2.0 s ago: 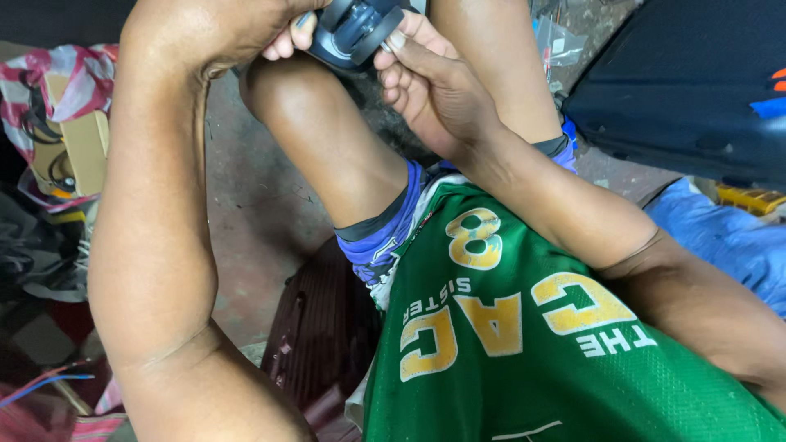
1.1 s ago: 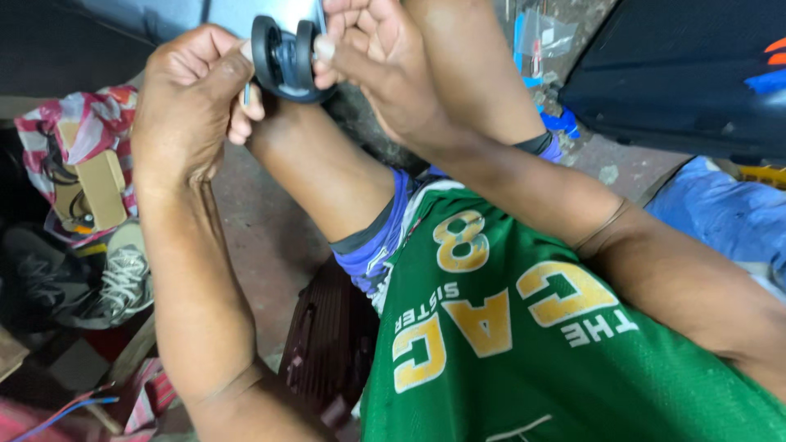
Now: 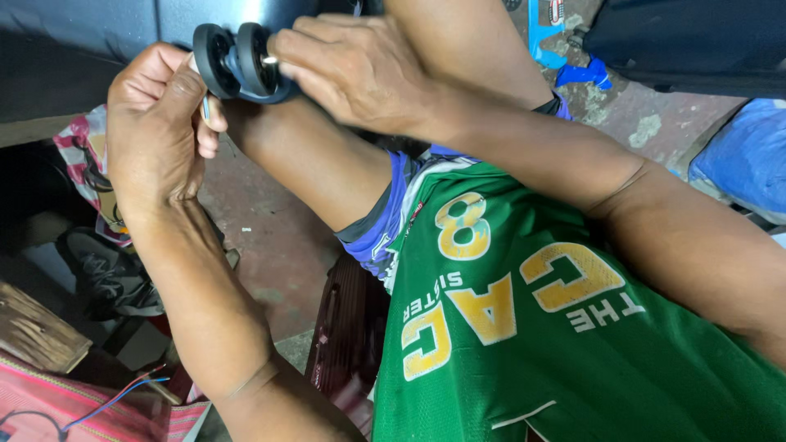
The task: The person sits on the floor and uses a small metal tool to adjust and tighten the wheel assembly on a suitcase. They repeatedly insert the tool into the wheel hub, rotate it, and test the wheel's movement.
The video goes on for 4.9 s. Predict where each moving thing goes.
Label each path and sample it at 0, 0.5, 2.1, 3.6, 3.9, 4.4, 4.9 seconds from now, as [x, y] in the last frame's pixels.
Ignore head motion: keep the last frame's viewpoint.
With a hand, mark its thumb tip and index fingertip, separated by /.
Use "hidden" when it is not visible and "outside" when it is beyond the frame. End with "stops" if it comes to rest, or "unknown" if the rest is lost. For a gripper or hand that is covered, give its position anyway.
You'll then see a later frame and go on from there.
silver L-shaped hex key: [270, 60] [267, 54] [273, 101] hidden hidden [263, 57] hidden
silver L-shaped hex key: [206, 107] [208, 109] [201, 106] [208, 85] [208, 90] [209, 98] [213, 103]
black double suitcase caster wheel: [237, 61] [234, 59] [241, 79] [257, 69] [249, 76] [248, 73] [254, 69]
left hand: [198, 57]/[206, 82] [195, 55]/[207, 84] [192, 63]/[205, 94] [191, 51]/[218, 86] stops
right hand: [288, 77]/[284, 65] [275, 34]/[287, 56] [268, 91]/[271, 91] [314, 22]/[314, 27] [287, 54]/[288, 55] [282, 86]/[283, 78] [304, 57]/[297, 47]

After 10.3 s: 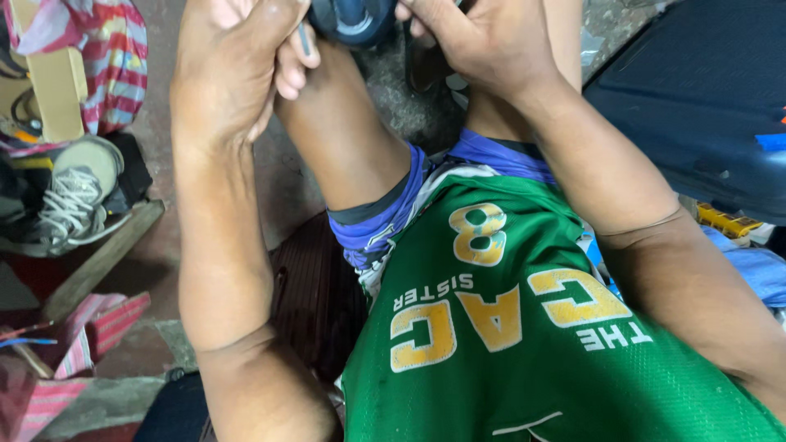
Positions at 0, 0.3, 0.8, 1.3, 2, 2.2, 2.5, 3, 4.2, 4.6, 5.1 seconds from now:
silver L-shaped hex key: hidden hidden hidden hidden [425, 30] [414, 52] [410, 45] [397, 44] hidden [390, 64] [374, 40]
silver L-shaped hex key: [303, 38] [300, 32] [303, 40] [325, 63] [323, 56] [323, 53] [329, 10] hidden hidden hidden hidden
black double suitcase caster wheel: [351, 17] [350, 13] [349, 16] [356, 31] [360, 24] [367, 22] [374, 15] [356, 23] [362, 16] [347, 18] [305, 14]
left hand: outside/[308, 33] outside/[311, 15] outside/[308, 26] [307, 28]/[314, 58] [304, 0]/[308, 14] [315, 6]/[320, 17] [346, 36]/[332, 11] [365, 55]/outside [393, 55]/[340, 5] [391, 65]/[317, 6] [352, 47]/[280, 7]
right hand: outside/[405, 11] outside/[405, 44] outside/[396, 32] [414, 16]/[411, 35] [431, 7]/[418, 28] [421, 21]/[406, 29] [416, 17]/[402, 33] [403, 26]/[397, 27] [423, 4]/[398, 27] [383, 15]/[383, 49] [388, 45]/[383, 42]

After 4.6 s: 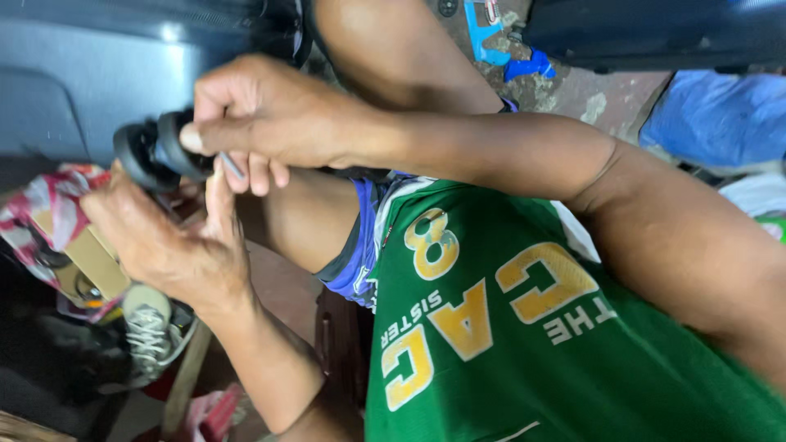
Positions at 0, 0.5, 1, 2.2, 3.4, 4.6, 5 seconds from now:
silver L-shaped hex key: [228, 163] [209, 147] [223, 162] hidden [243, 165] [235, 145] [234, 164]
black double suitcase caster wheel: [166, 150] [133, 166] [150, 159] [177, 150] [179, 156] hidden hidden
left hand: [233, 161]/[134, 156] [196, 161]/[104, 176] [208, 168]/[111, 174] [225, 159]/[139, 151] [203, 189]/[132, 146] [208, 194]/[147, 189] [214, 196]/[154, 183]
right hand: [189, 135]/[218, 152] [223, 144]/[220, 142] [196, 142]/[210, 156] [232, 156]/[224, 139] [237, 137]/[243, 154] [232, 116]/[236, 141] [245, 141]/[240, 157]

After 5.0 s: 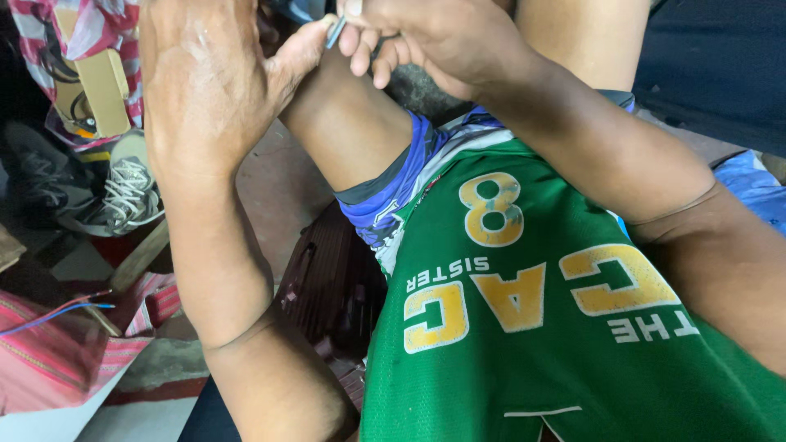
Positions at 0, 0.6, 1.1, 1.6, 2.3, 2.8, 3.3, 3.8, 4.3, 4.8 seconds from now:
silver L-shaped hex key: [335, 31] [357, 36] [374, 41] [345, 30] [320, 27] [340, 14] outside [361, 24] [359, 24] [327, 38]
silver L-shaped hex key: hidden hidden hidden hidden [245, 27] [258, 33] [265, 30] [271, 19] [271, 14] [254, 25]
left hand: [304, 55]/[253, 6] [311, 53]/[260, 2] [309, 47]/[262, 13] [314, 46]/[244, 5] [311, 37]/[250, 20] [312, 44]/[253, 32] [326, 34]/[272, 16] [336, 23]/outside [335, 17]/outside [300, 44]/[242, 30]

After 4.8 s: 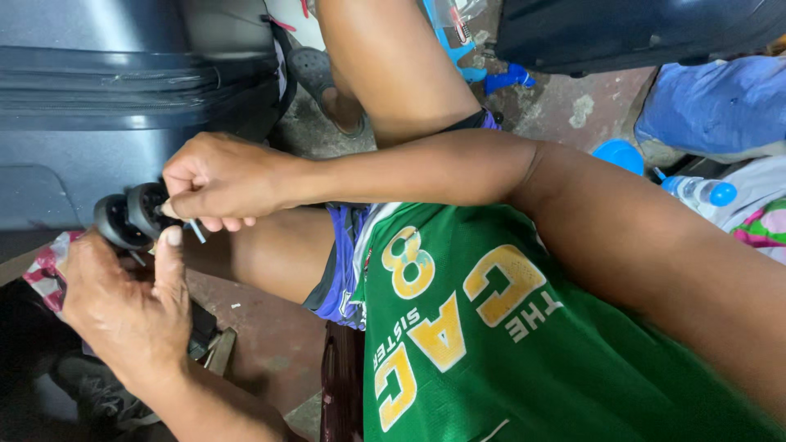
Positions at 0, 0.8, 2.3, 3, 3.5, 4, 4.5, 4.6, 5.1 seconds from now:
silver L-shaped hex key: [193, 227] [120, 245] hidden [109, 220] [150, 172] [135, 176] [150, 195] [160, 192] [139, 170]
silver L-shaped hex key: [136, 257] hidden hidden hidden hidden [110, 247] [109, 240] [116, 237] [104, 238]
black double suitcase caster wheel: [135, 215] [76, 256] [84, 226] [74, 226] [118, 174] [102, 205] [100, 202] [106, 197] [90, 201]
left hand: [175, 246]/[133, 262] [113, 270]/[93, 266] [114, 258]/[98, 251] [107, 228]/[87, 228] [154, 197]/[106, 197] [129, 210]/[68, 206] [134, 211]/[69, 206] [134, 206]/[67, 199] [126, 210]/[56, 207]
right hand: [171, 212]/[198, 219] [115, 221]/[121, 243] [161, 245]/[121, 252] [128, 245]/[81, 207] [166, 149]/[138, 156] [142, 166]/[124, 156] [188, 227]/[167, 221] [177, 210]/[176, 208] [152, 157]/[122, 154]

